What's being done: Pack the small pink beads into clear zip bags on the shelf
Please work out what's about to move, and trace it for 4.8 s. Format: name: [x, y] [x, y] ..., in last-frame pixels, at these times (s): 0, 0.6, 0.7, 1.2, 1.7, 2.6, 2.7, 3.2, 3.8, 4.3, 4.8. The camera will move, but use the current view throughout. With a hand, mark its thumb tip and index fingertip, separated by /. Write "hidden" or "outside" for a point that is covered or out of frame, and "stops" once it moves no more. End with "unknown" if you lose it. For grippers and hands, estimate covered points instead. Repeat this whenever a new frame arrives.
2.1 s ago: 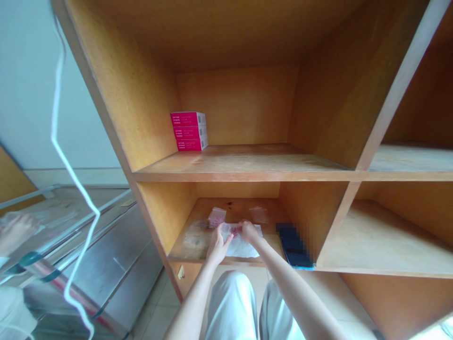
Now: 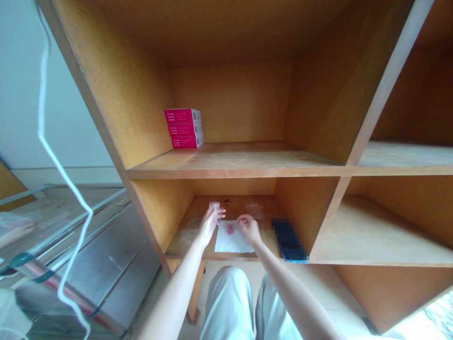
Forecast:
clear zip bag: [214, 210] [222, 228] stops
left hand: [217, 210]/[221, 206] [228, 231]/[220, 219] stops
right hand: [240, 219]/[238, 219] [228, 216]/[228, 223] [232, 217]/[230, 222] unknown

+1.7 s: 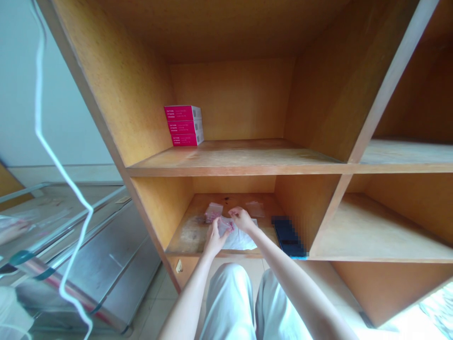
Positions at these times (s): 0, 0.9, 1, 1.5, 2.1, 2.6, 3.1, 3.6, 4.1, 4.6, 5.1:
left hand: [229, 230]/[221, 218] [229, 230]/[221, 218] [229, 230]/[221, 218] [228, 229]/[220, 218] [228, 230]/[220, 218] [228, 229]/[220, 218] [228, 230]/[220, 218] [231, 230]/[222, 215] [226, 211]/[227, 214] [228, 214]/[229, 215] [228, 214]/[228, 215]
right hand: [232, 215]/[228, 217] [229, 215]/[228, 217] [227, 217]/[226, 219] [236, 223]/[232, 226] [228, 217]/[227, 219] [236, 229]/[234, 232] [228, 219]/[227, 222] [229, 222]/[228, 225] [232, 212]/[232, 209] [235, 212]/[235, 215] [236, 213]/[237, 217]

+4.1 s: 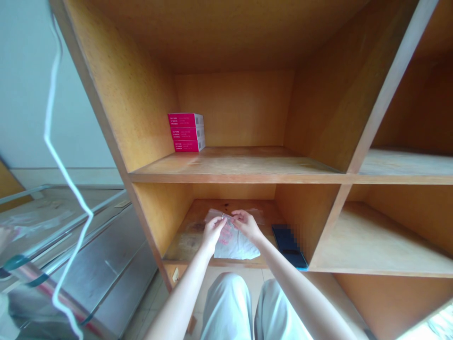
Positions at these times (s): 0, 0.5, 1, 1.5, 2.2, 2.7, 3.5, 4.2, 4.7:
clear zip bag: [227, 230] [231, 231] [231, 232] [230, 235] [231, 231] [231, 228] [230, 231] [228, 227] [213, 210]
left hand: [226, 218]/[227, 221] [227, 221]/[228, 222] [228, 222]/[228, 222] [229, 224]/[230, 226] [231, 222]/[231, 222] [229, 221]/[230, 224] [223, 226]/[226, 220] [230, 237]/[223, 227] [218, 214]/[210, 208]
right hand: [232, 220]/[232, 216] [235, 220]/[235, 222] [235, 220]/[236, 225] [236, 224]/[237, 229] [233, 221]/[233, 223] [235, 221]/[232, 224] [238, 225]/[231, 225] [240, 222]/[235, 217] [247, 232]/[243, 233]

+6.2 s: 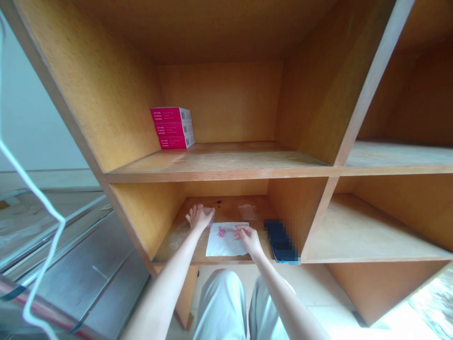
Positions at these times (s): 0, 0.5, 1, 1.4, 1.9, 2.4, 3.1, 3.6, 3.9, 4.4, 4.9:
clear zip bag: [247, 212] [247, 212] [247, 212] [247, 212] [246, 210] [237, 200] [222, 225] [222, 229] [221, 229] stops
left hand: [212, 210]/[204, 207] [196, 225]/[193, 219] [195, 232]/[192, 229] [194, 234]/[192, 229] [195, 234]/[193, 229] [201, 234]/[200, 229] [216, 225]/[215, 224] [221, 224]/[220, 230] [219, 227]/[219, 231] stops
right hand: [239, 227]/[236, 228] [262, 223]/[260, 218] [258, 220]/[256, 215] [241, 219]/[245, 212] [248, 215]/[247, 215] [246, 209]/[244, 208] [230, 229]/[226, 227] [223, 231]/[220, 233] stops

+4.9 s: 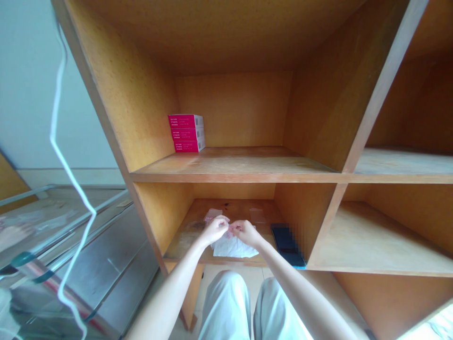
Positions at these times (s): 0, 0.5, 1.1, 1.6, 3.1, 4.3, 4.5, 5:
clear zip bag: [229, 231] [220, 230] [222, 228] [219, 231] [224, 235] [221, 232] stops
left hand: [227, 226]/[228, 231] [230, 220]/[228, 225] [227, 217]/[227, 223] [226, 221]/[224, 226] [230, 245]/[230, 224] [225, 232]/[217, 223] stops
right hand: [232, 230]/[228, 236] [230, 220]/[229, 226] [233, 220]/[231, 224] [231, 224]/[230, 228] [230, 235]/[225, 237] [237, 231]/[232, 234] unknown

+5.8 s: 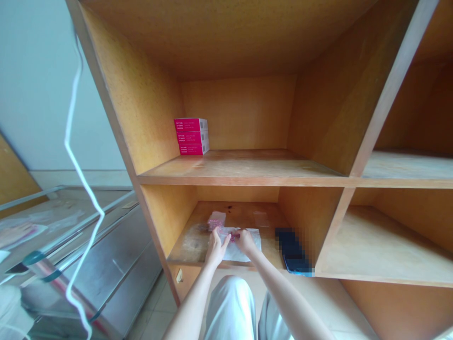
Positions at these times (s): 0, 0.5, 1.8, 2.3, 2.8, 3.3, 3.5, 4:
clear zip bag: [223, 235] [223, 235] [224, 234] [224, 234] [224, 235] [223, 235] [224, 237] [219, 219]
left hand: [227, 236]/[219, 227] [227, 237]/[219, 227] [228, 238]/[220, 228] [228, 237]/[221, 228] [228, 238]/[221, 228] [228, 238]/[221, 228] [230, 240]/[223, 228] [222, 210]/[220, 207]

